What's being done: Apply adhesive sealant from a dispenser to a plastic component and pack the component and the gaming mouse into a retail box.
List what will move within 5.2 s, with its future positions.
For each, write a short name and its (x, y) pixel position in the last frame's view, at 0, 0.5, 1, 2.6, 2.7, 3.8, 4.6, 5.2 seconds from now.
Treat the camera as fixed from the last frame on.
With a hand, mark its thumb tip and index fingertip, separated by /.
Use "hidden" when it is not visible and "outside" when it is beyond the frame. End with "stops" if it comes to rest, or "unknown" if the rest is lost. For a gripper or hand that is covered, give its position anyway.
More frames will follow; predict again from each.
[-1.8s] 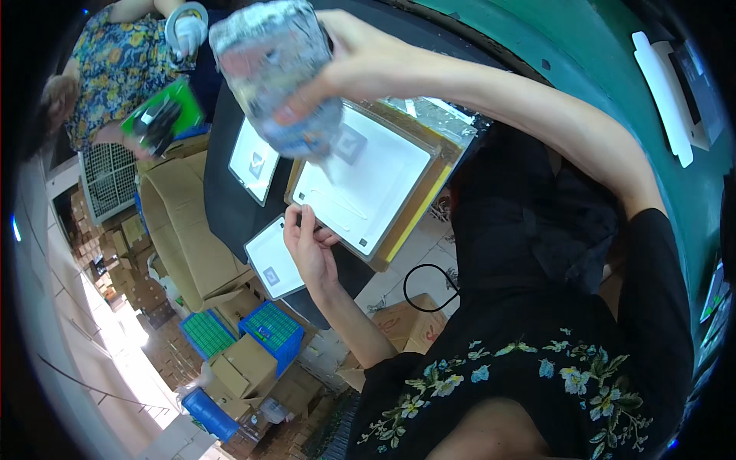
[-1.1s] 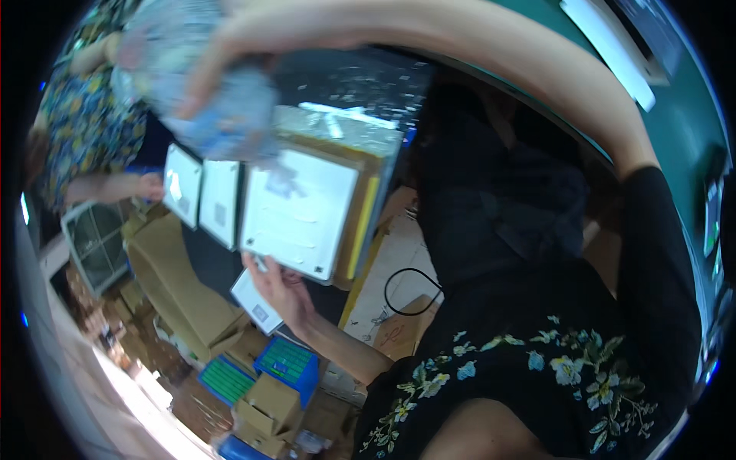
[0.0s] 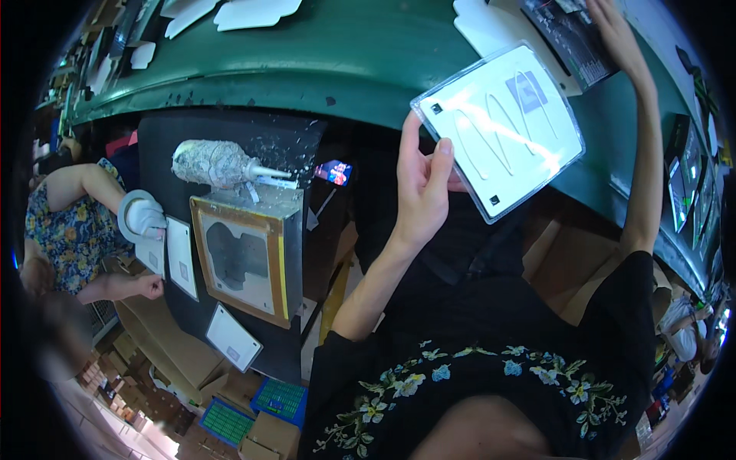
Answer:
tape-wrapped glue bottle: (215, 163) (215, 163) (215, 163) (215, 163) (215, 163) (215, 163) (139, 245) (164, 254)
white-backed plastic mouse tray: (498, 131) (476, 92) hidden hidden hidden hidden hidden hidden
white-backed plastic mouse tray: (181, 258) (181, 258) (181, 258) (181, 258) (181, 258) (244, 272) (258, 256) (262, 265)
black and green mouse box: (569, 40) (545, 54) (539, 47) (660, 138) (660, 138) hidden hidden hidden
black and green mouse box: hidden outside outside (583, 12) (585, 13) (314, 34) stops
left hand: (449, 146)/(430, 106) (412, 93)/(399, 67) (544, 49)/(535, 29) (237, 246)/(237, 217) (204, 243)/(203, 215) (229, 320)/(226, 317) (231, 303)/(237, 300) (231, 302)/(235, 299)
right hand: outside (581, 13)/outside (583, 11)/outside (643, 63)/(643, 37) (640, 42)/(643, 23) (366, 108)/(364, 70) (125, 260)/(108, 212) (168, 266)/(143, 246)

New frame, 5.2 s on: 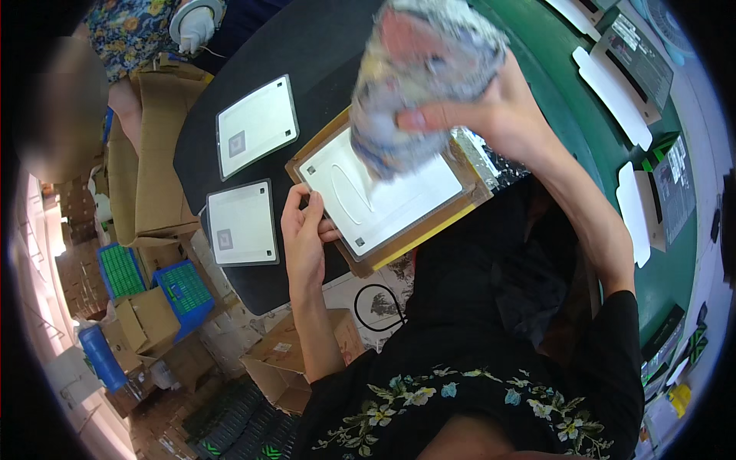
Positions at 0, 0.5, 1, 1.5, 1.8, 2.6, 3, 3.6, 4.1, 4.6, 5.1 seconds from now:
tape-wrapped glue bottle: (420, 86) (471, 48) (453, 63) (451, 67) (451, 67) (451, 67) (451, 67) (451, 67) (451, 67) (453, 74) (528, 44)
white-backed plastic mouse tray: (377, 187) (385, 175) (316, 204) (623, 283) (661, 247) (694, 280) (679, 269) hidden hidden hidden hidden
white-backed plastic mouse tray: (256, 127) (256, 127) (256, 127) (256, 127) (256, 127) (256, 127) (256, 127) (256, 127) (255, 130) (190, 154) (341, 183)
black and green mouse box: (670, 190) (670, 190) (670, 190) (670, 190) (691, 262) (672, 289) (664, 279) (655, 299) (673, 332) (673, 332) hidden
left hand: (316, 190)/(321, 192) (318, 191)/(321, 181) (273, 243)/(248, 218) (555, 246)/(558, 210) (616, 194)/(615, 175) (652, 308)/(669, 299) (652, 303)/(669, 290) (585, 351)/(595, 342) (260, 120)/(282, 110) (160, 190)/(155, 182) (281, 201)/(281, 201)
right hand: (406, 101)/(397, 43) (450, 64)/outside (432, 53)/(448, 24) (673, 143)/(671, 124) (685, 229)/(690, 215) (711, 277)/(699, 259) (698, 277)/(695, 255) (663, 264)/(671, 248) (568, 148)/(562, 109) (431, 68)/(451, 56) (571, 31)/outside

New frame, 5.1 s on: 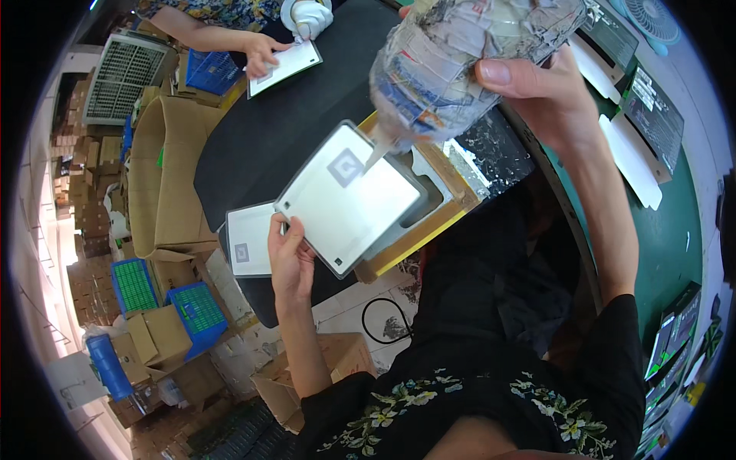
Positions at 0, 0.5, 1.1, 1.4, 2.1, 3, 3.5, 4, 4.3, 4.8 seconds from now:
tape-wrapped glue bottle: (460, 63) (386, 101) (444, 86) (471, 77) (500, 118) stops
white-backed plastic mouse tray: (348, 198) (384, 200) (384, 189) (384, 187) (516, 258) (643, 209) (660, 223) (674, 235) hidden hidden
black and green mouse box: (652, 121) (652, 121) (652, 121) (652, 121) (652, 121) (675, 212) (685, 237) (661, 247) (658, 247) (668, 304)
left hand: (295, 214)/(295, 214) (329, 198)/(333, 199) (330, 198)/(334, 196) (328, 199)/(329, 188) (459, 261)/(444, 202) (635, 193)/(631, 168) (654, 257)/(660, 246) (651, 281)/(673, 264) (648, 277)/(666, 259) (490, 233)/(492, 234)
right hand: (492, 45)/outside (379, 132)/(370, 86) (432, 97)/(422, 57) (461, 91)/(452, 48) (501, 59)/(504, 48) (691, 209)/(690, 200) (714, 233)/(702, 214) (708, 264)/(696, 235) (673, 234)/(685, 214) (682, 281)/(686, 270)

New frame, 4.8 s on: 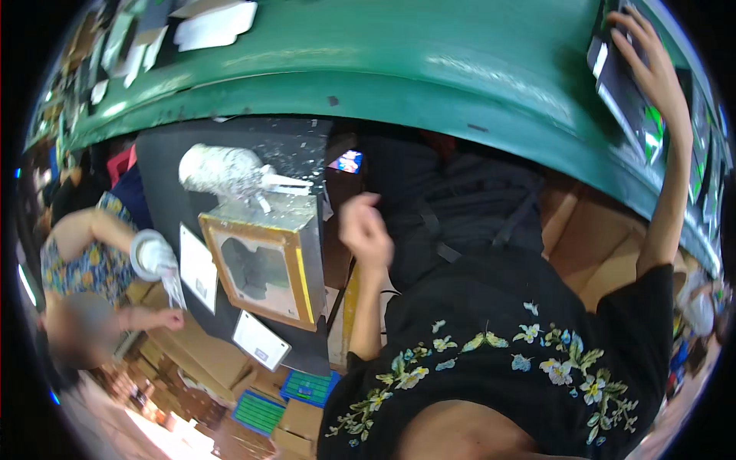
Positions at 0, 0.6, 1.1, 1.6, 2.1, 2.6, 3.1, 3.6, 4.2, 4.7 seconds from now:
tape-wrapped glue bottle: (222, 171) (222, 171) (222, 171) (222, 171) (222, 171) (222, 171) (222, 171) (222, 171) (229, 175) (139, 208)
white-backed plastic mouse tray: (261, 340) (261, 340) (261, 340) (261, 340) (261, 340) (261, 340) (261, 340) (261, 340) (260, 350) (251, 385)
black and green mouse box: (630, 86) (657, 131) stops
left hand: (368, 204)/(374, 198) (320, 170)/(307, 169) (321, 170)/(305, 174) (362, 228)/(352, 216) (368, 258)/(367, 243) (326, 163)/(299, 162) (325, 165)/(296, 161) (364, 304)/(370, 289) (283, 356)/(285, 344) (282, 417)/(276, 408)
right hand: (623, 36)/(615, 17) (421, 26)/(419, 5) (426, 20)/outside outside outside (322, 132)/(309, 114) (315, 132)/(302, 116) (301, 153)/(274, 133) (202, 223)/(195, 186) (104, 172)/(106, 154)

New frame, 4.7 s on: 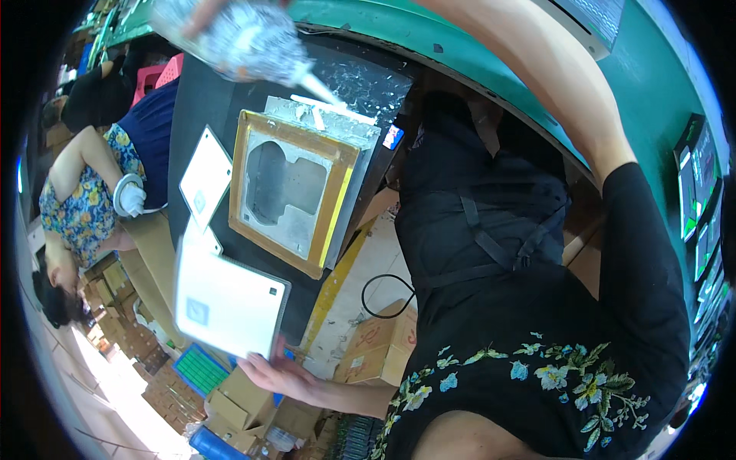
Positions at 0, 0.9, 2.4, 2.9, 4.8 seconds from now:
tape-wrapped glue bottle: (236, 37) (228, 148) (294, 79) (286, 80) (286, 80)
white-backed plastic mouse tray: (230, 301) (294, 209) (264, 261) (577, 122) hidden
black and green mouse box: (589, 21) (589, 21) (589, 21) (615, 50) (681, 116)
left hand: (246, 353)/(241, 341) (260, 227)/(259, 218) (251, 295)/(219, 272) (518, 127)/(491, 82) unknown
right hand: outside (229, 187)/(207, 152) (266, 91)/(272, 56) (641, 21)/(639, 6) unknown

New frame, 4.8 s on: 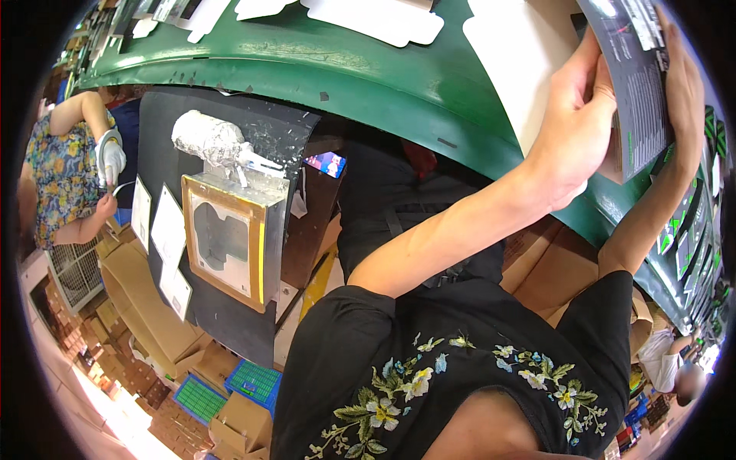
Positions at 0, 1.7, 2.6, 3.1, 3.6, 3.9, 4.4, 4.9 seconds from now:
tape-wrapped glue bottle: (212, 139) (212, 139) (216, 135) (105, 208) (148, 232) (144, 215) (130, 196) (218, 122)
white-backed plastic mouse tray: (168, 228) (168, 228) (168, 260) (221, 256) (242, 245) (241, 241) (239, 235) (221, 251)
black and green mouse box: (627, 92) (585, 116) (618, 156) stops
left hand: (615, 53)/(615, 17) (521, 237)/(535, 198) (164, 245)/(164, 237) (197, 287)/(193, 285) (211, 270)/(216, 263) (212, 269)/(216, 263) (212, 271)/(214, 261) (207, 299)/(194, 286)

